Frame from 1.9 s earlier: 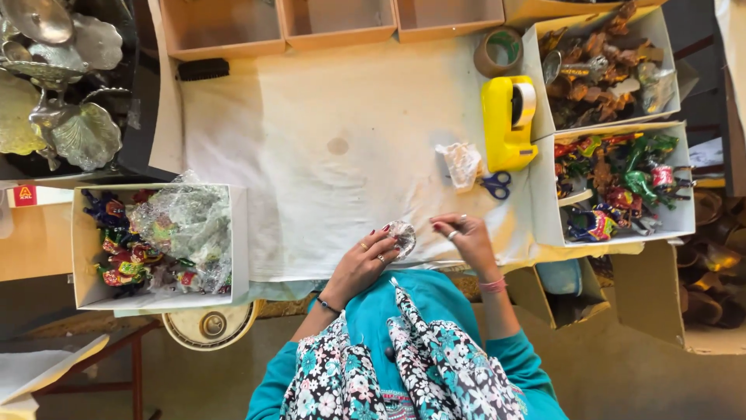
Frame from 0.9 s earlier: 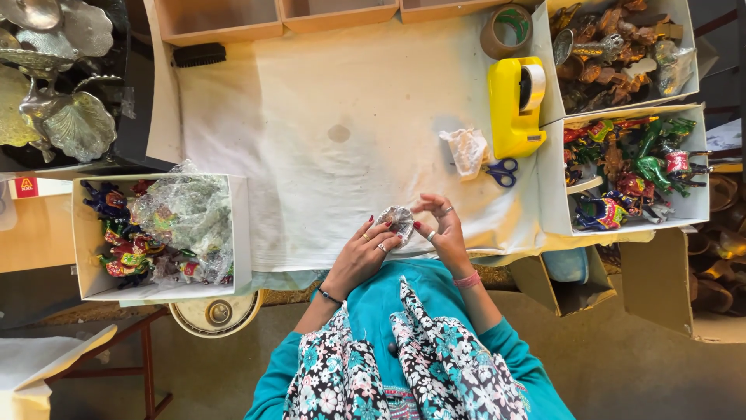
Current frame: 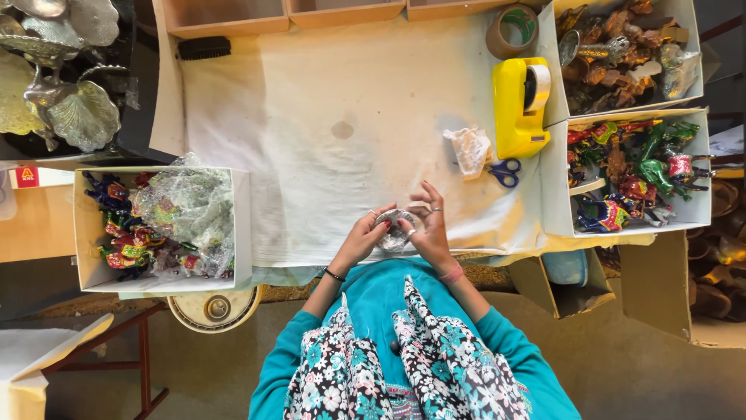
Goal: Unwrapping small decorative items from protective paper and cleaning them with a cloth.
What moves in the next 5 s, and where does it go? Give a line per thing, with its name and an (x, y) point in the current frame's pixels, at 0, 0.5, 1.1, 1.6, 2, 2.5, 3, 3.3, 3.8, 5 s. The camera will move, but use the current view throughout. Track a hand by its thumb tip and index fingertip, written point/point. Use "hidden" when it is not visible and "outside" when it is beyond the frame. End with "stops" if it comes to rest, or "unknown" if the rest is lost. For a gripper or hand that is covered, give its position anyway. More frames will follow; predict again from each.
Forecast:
left hand: (388, 225)/(396, 205) (385, 224)/(393, 207) (387, 226)/(394, 210) (391, 230)/(393, 207) (391, 239)/(394, 205) (379, 234)/(381, 205) (387, 232)/(387, 206) (388, 229)/(388, 205) (391, 229)/(392, 208) (390, 236)/(390, 226)
right hand: (399, 224)/(424, 183) (393, 240)/(410, 194) (412, 225)/(432, 190) (396, 222)/(419, 180) (396, 225)/(417, 182) (414, 217)/(418, 198) (396, 232)/(393, 213) (400, 233)/(403, 224) (407, 233)/(412, 226) (398, 228)/(401, 224)

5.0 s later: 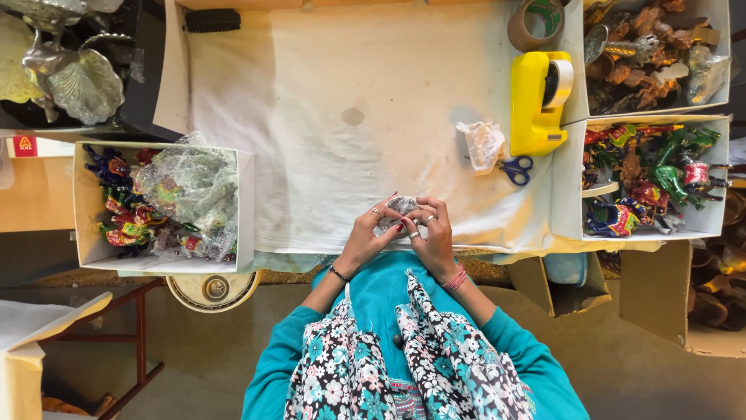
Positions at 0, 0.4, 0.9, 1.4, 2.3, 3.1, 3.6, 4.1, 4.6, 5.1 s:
wrapped metallic figurine with round base: (401, 211) (402, 200) (399, 123) (406, 123) (410, 123) (409, 128) (396, 136) (392, 132) (408, 125) (408, 123)
left hand: (398, 229)/(399, 218) (391, 208)/(397, 202) (388, 126)/(386, 105) (398, 137)/(403, 131) (407, 142)/(411, 128) (405, 143)/(407, 136) (386, 135)/(378, 119) (363, 138)/(362, 122) (402, 145)/(398, 141) (404, 129)/(399, 131)
right hand: (406, 221)/(409, 217) (406, 208)/(409, 205) (404, 129)/(406, 126) (409, 129)/(412, 126) (410, 137)/(412, 133) (416, 128)/(417, 123) (405, 135)/(405, 130) (400, 126)/(400, 121) (414, 124)/(414, 117) (416, 125)/(413, 118)

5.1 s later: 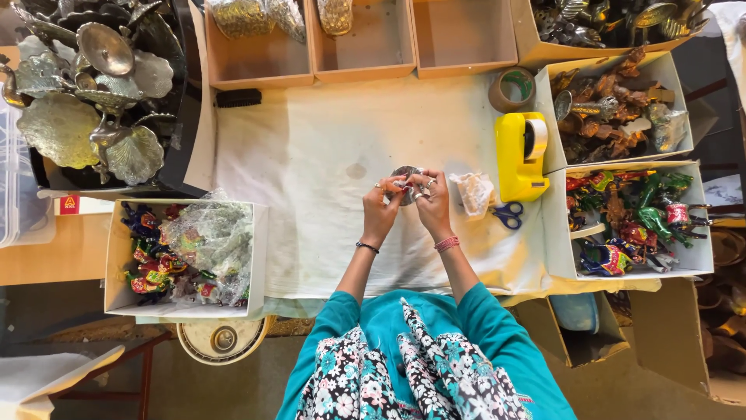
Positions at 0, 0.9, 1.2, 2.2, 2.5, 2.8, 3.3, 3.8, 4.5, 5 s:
wrapped metallic figurine with round base: (406, 183) (405, 184) (401, 188) (404, 190) (404, 189) (394, 187) (397, 189) (416, 193) (414, 197) (406, 192)
left hand: (403, 189)/(398, 191) (393, 188)/(389, 169) (382, 189)/(386, 176) (399, 197)/(400, 187) (399, 193)/(398, 185) (390, 190)/(385, 190) (391, 194)/(387, 194) (414, 206)/(411, 198) (407, 198)/(405, 197) (400, 195)/(399, 189)
right hand: (413, 184)/(410, 179) (408, 188)/(410, 182) (403, 190)/(405, 185) (409, 193)/(406, 187) (407, 200)/(404, 190) (415, 197)/(415, 183) (401, 204)/(403, 194) (420, 198)/(423, 193) (420, 197)/(417, 189) (411, 200)/(406, 188)

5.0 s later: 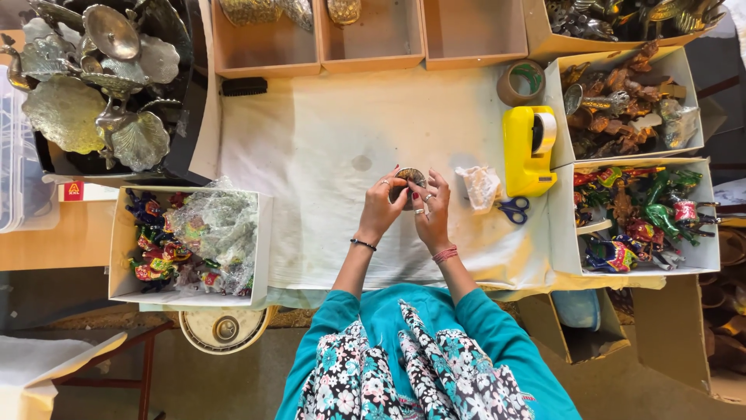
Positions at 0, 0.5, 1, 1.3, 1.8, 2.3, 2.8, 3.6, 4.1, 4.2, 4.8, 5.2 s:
left hand: (403, 190)/(402, 183) (402, 188)/(400, 184) (393, 183)/(379, 180) (399, 188)/(396, 167) (398, 186)/(397, 174) (407, 190)/(408, 178) (407, 192)/(405, 185) (402, 191)/(400, 183) (402, 190)/(406, 179) stops
right hand: (414, 195)/(409, 182) (421, 193)/(420, 180) (423, 189)/(431, 179) (416, 203)/(421, 186) (414, 197)/(415, 193) (417, 195)/(418, 190) (422, 192)/(426, 187) (415, 205)/(416, 200) (409, 200)/(411, 195) (410, 199)/(411, 193) (435, 188)/(443, 179) (419, 198)/(423, 189)

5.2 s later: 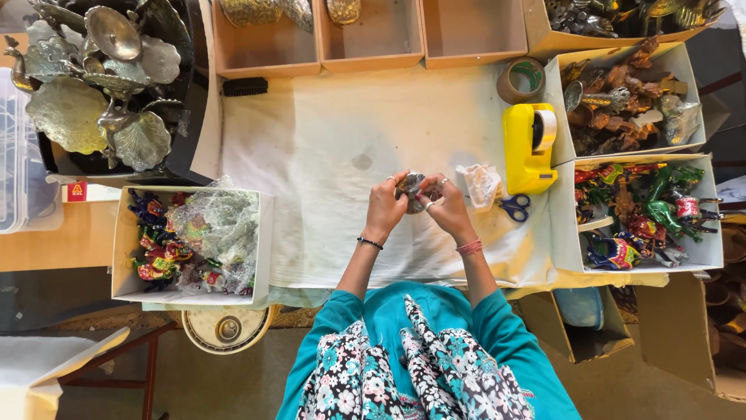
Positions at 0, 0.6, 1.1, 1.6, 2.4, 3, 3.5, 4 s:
wrapped metallic figurine with round base: (411, 191) (412, 190) (408, 190) (411, 191) (407, 190) (410, 196) (417, 199) (426, 196)
left hand: (403, 191)/(407, 171) (404, 190)/(409, 168) (401, 182)/(404, 171) (398, 185)/(402, 173) (395, 184)/(396, 174) (395, 190)/(392, 188) (413, 197)/(406, 178) (431, 208)/(427, 196)
right hand: (420, 195)/(424, 186) (415, 188)/(419, 183) (408, 188)/(414, 186) (409, 192)/(425, 176) (412, 211)/(410, 193) (421, 191)/(424, 185) (423, 196)/(427, 186) (438, 204)/(444, 199)

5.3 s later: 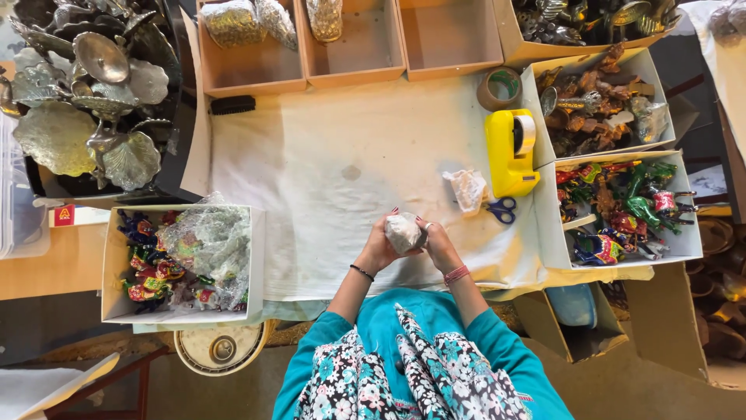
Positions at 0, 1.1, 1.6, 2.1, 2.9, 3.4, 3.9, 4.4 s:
wrapped metallic figurine with round base: (403, 232) (414, 213) (415, 203) (396, 179) (400, 128) (384, 42) (367, 3) (371, 15)
left hand: (391, 209)/(414, 218) (379, 214)/(397, 219) (377, 210)/(380, 214) (371, 189)/(382, 187) (387, 226)/(372, 206) (389, 228)/(374, 205) unknown
right hand: (421, 219)/(406, 220) (412, 219)/(419, 202) (420, 210)/(420, 198) (394, 193)/(402, 167) (405, 138)/(404, 115) (384, 58)/(397, 28) (372, 24)/outside (509, 227)/(531, 212)

